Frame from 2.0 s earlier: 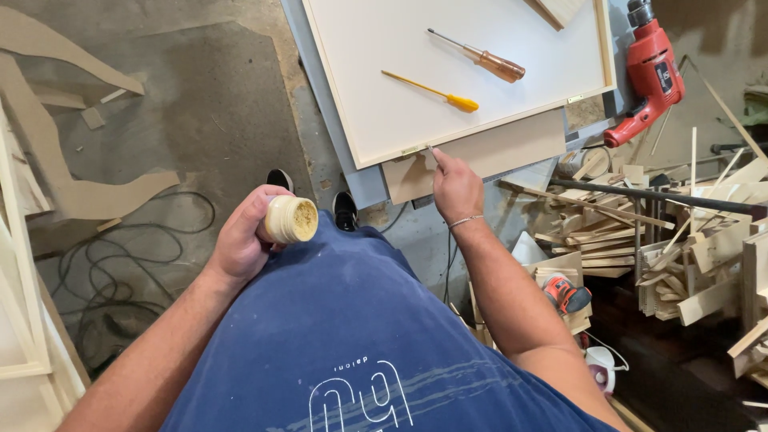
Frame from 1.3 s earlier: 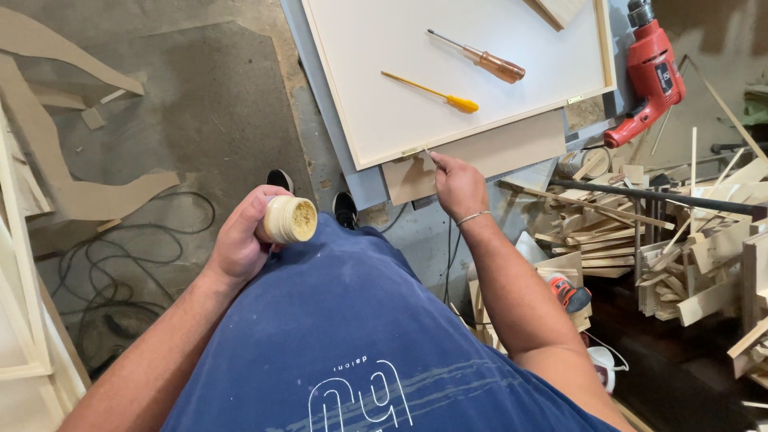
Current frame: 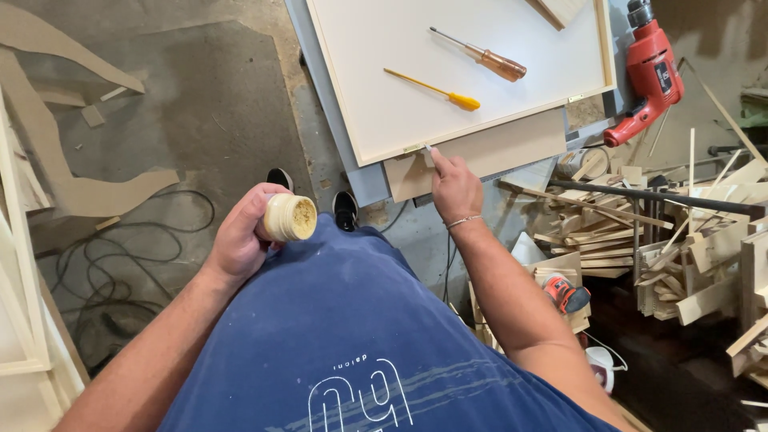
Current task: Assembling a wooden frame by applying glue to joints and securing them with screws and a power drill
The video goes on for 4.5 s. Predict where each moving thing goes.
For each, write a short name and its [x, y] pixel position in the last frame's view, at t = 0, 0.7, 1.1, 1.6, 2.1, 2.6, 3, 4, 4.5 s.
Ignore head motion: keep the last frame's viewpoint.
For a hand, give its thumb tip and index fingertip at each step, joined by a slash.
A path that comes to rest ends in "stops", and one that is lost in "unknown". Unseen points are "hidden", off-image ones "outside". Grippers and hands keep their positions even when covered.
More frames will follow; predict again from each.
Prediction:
small jar of wood filler: [288, 217] [283, 220] [283, 221] [287, 220] [284, 223] [287, 225] [278, 220] [199, 227] [33, 231]
teal-handled knife: [428, 156] [432, 155] [434, 155] [433, 154] [435, 156] [432, 157] [445, 161] [389, 197] [190, 144]
left hand: [262, 195]/[293, 195] [255, 197]/[286, 197] [257, 198]/[288, 198] [259, 198]/[290, 198] [258, 201]/[289, 201] [259, 203]/[289, 203] [251, 197]/[281, 195] [174, 211]/[218, 205] [36, 220]/[82, 203]
right hand: [439, 169]/[431, 152] [443, 168]/[435, 151] [444, 168]/[436, 151] [442, 168]/[435, 149] [447, 169]/[439, 153] [443, 171]/[435, 154] [441, 173]/[444, 144] [376, 187]/[382, 209] [177, 165]/[202, 162]

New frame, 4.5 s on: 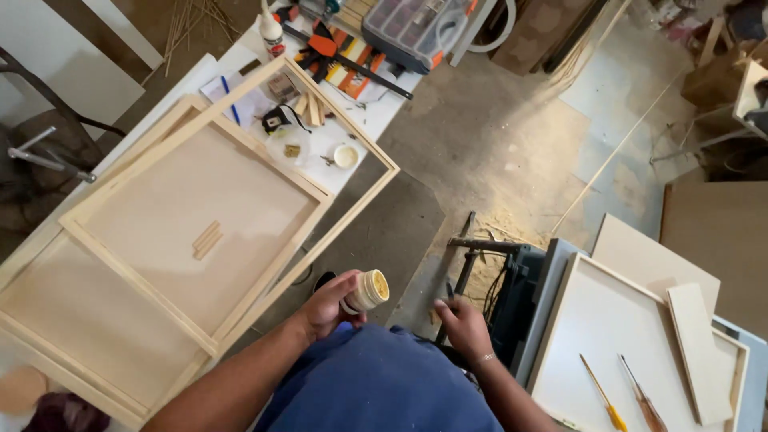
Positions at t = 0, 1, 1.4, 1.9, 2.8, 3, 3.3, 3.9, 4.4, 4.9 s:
small jar of wood filler: [366, 292] [297, 232] [379, 255] [503, 359] [469, 305] [423, 234] [359, 134] [333, 115] stops
white jar lid: [346, 156] [347, 170] [423, 228] [540, 368] [488, 308] [432, 231] [365, 129] [333, 108] stops
teal-handled knife: [451, 298] [349, 157] [452, 224] [469, 245] [499, 278] [477, 286] [469, 288] [481, 261] [455, 210] [451, 219]
left hand: [357, 277]/[372, 280] [280, 219]/[300, 220] [364, 236]/[383, 242] [500, 339]/[502, 349] [478, 327]/[486, 284] [433, 256]/[431, 221] [369, 148]/[356, 117] [393, 160]/[385, 141] [444, 223]/[431, 243] [444, 224]/[426, 246]
right hand: [435, 303]/[440, 308] [332, 181]/[349, 159] [415, 237]/[433, 219] [533, 381]/[544, 364] [488, 275]/[480, 291] [466, 271]/[455, 265] [466, 288]/[455, 286] [475, 257]/[465, 260] [526, 167]/[523, 173] [479, 200]/[477, 218]

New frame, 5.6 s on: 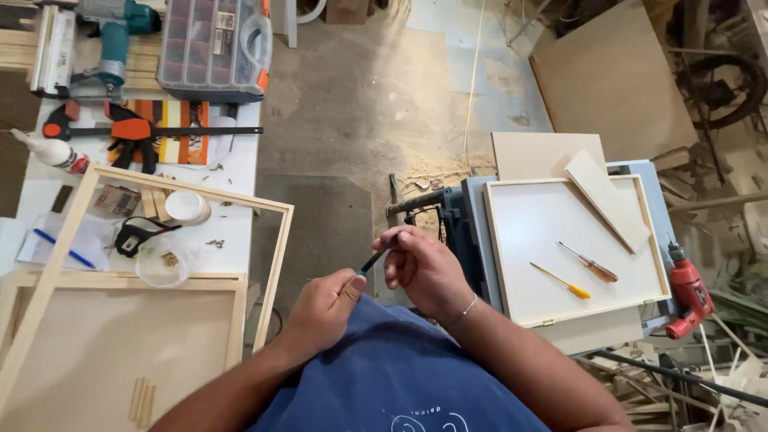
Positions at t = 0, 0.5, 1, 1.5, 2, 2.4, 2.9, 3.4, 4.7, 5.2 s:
teal-handled knife: [370, 263] [379, 256] [378, 253] [377, 254] [379, 254] [365, 254] [366, 259] [358, 268] [197, 196] hidden
left hand: [363, 274]/[354, 300] [370, 269]/[355, 292] [370, 263]/[357, 287] [368, 265]/[355, 291] [368, 266]/[356, 292] [364, 267]/[357, 276] [364, 274]/[354, 285] [358, 278]/[347, 292] [194, 211]/[194, 220] unknown
right hand: [400, 235]/[383, 235] [405, 233]/[390, 235] [400, 234]/[388, 232] [402, 233]/[387, 235] [404, 233]/[387, 235] [381, 251]/[370, 238] [399, 233]/[380, 229] [390, 246]/[373, 245] [436, 275]/[431, 267] [462, 355]/[462, 360]

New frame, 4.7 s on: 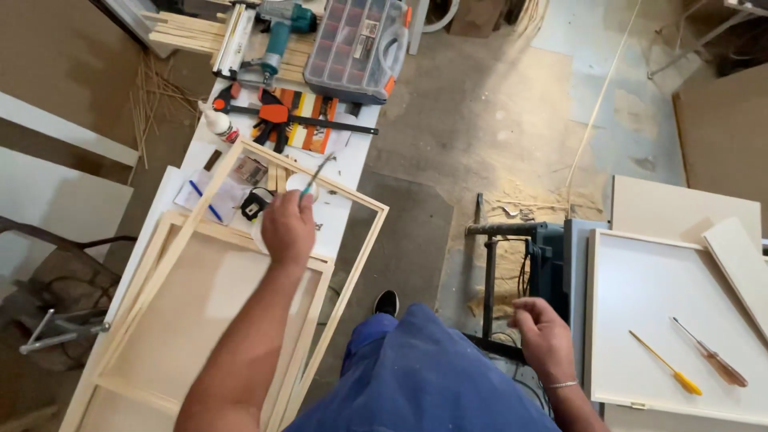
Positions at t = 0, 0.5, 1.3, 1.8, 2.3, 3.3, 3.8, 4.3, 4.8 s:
wooden tray with white bottom and hinges: [684, 326] [684, 326] [684, 326] [684, 326] [692, 326] [694, 324] [686, 309] [702, 296] [705, 270]
short pale wooden plank: [742, 270] [742, 270] [742, 270] [742, 270] [742, 270] [712, 387] outside [668, 398] [667, 371]
right hand: [515, 311]/[510, 301] [520, 402]/[519, 407] outside outside/[636, 428] [718, 409]/[719, 402] outside outside outside/[703, 401] [695, 408]/[706, 378]

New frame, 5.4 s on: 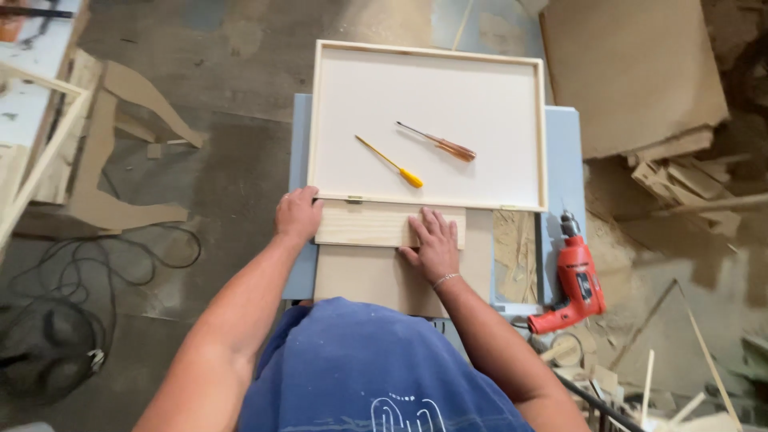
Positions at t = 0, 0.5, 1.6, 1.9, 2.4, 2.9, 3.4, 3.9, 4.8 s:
wooden tray with white bottom and hinges: [428, 124] [419, 105] stops
short pale wooden plank: [390, 226] [395, 226] [381, 193] stops
open rectangular wooden frame: [24, 144] [24, 144] [24, 144] [24, 144] [24, 144] outside outside outside [243, 256]
left hand: [321, 201]/[316, 193] [232, 267]/[229, 269] [242, 273]/[243, 267] [238, 308]/[238, 308] [111, 336]/[113, 339] outside outside outside [183, 257]/[192, 271]
right hand: [401, 252]/[410, 220] [399, 270]/[405, 241] [389, 221]/[396, 165] [386, 217]/[394, 165] [368, 208]/[388, 162] [343, 215]/[361, 184] [309, 252]/[325, 237] [272, 267]/[287, 254] [418, 311]/[435, 313]

